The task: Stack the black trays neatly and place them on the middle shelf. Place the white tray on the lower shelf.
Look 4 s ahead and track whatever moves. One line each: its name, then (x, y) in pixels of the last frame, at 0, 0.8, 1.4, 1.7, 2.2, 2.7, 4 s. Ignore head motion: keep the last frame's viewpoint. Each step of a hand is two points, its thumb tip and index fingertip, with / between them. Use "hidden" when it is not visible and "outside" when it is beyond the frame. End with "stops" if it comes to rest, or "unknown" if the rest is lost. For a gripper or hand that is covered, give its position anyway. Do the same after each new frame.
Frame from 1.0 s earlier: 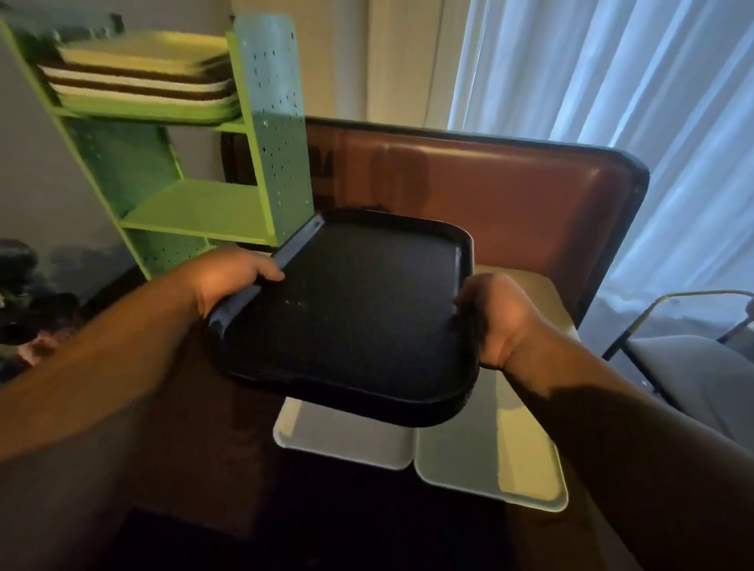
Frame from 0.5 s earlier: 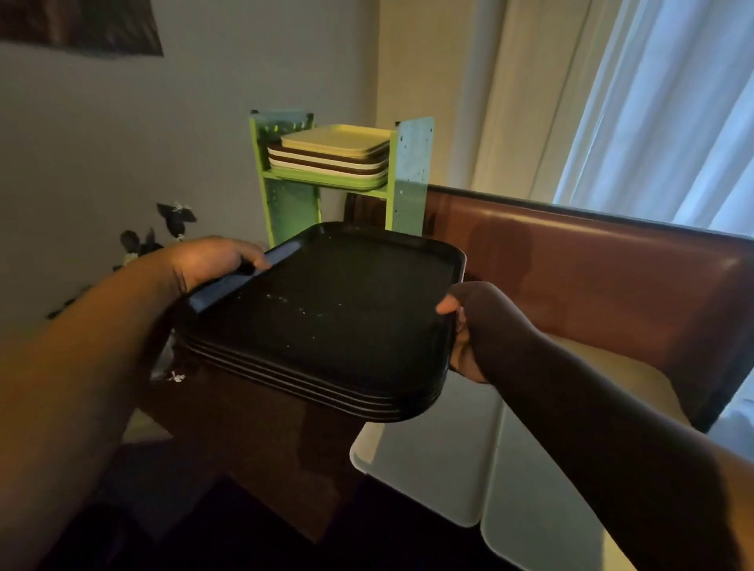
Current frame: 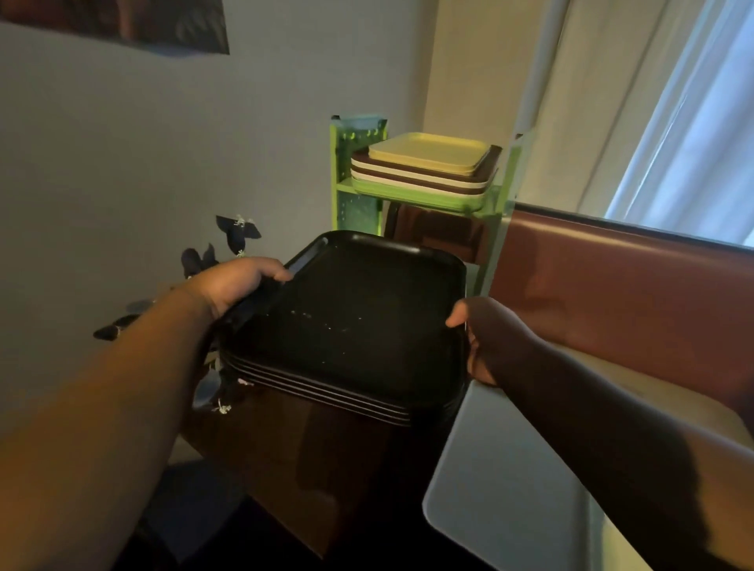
stack of black trays: (351, 318) (412, 291) (413, 265) (411, 273) stops
white tray: (516, 480) (516, 480) (516, 480) (516, 480) (510, 477) (514, 466) outside
left hand: (291, 276)/(300, 294) (347, 279)/(355, 284) (342, 263)/(358, 279) (397, 325)/(412, 333) (448, 480)/(435, 482) (450, 442)/(442, 461) (605, 559)/(589, 550)
right hand: (451, 335)/(435, 320) (440, 327)/(425, 341) (430, 288)/(412, 305) (476, 331)/(446, 353) (561, 523)/(592, 547) (611, 555)/outside outside

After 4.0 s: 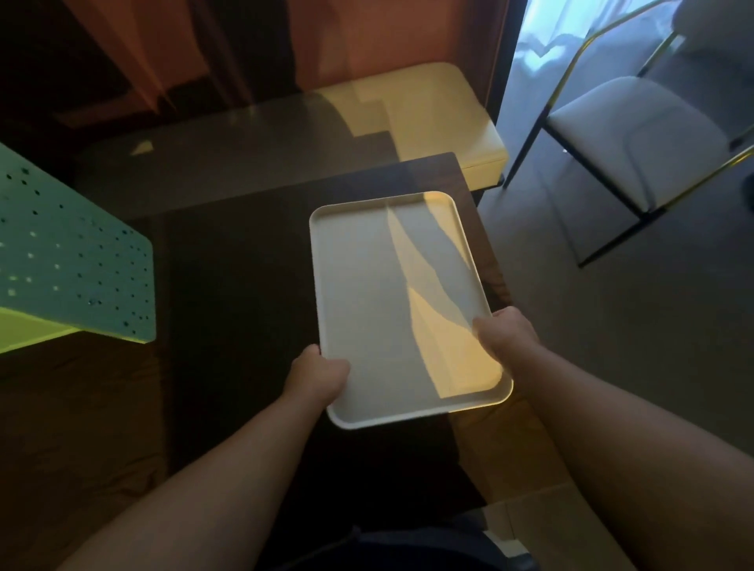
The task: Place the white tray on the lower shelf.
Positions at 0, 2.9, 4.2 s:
white tray: (406, 306) outside outside
left hand: (343, 363)/(337, 355) outside outside/(33, 397)
right hand: (475, 322)/(490, 324) (6, 395)/(11, 401) (37, 344)/(58, 372)

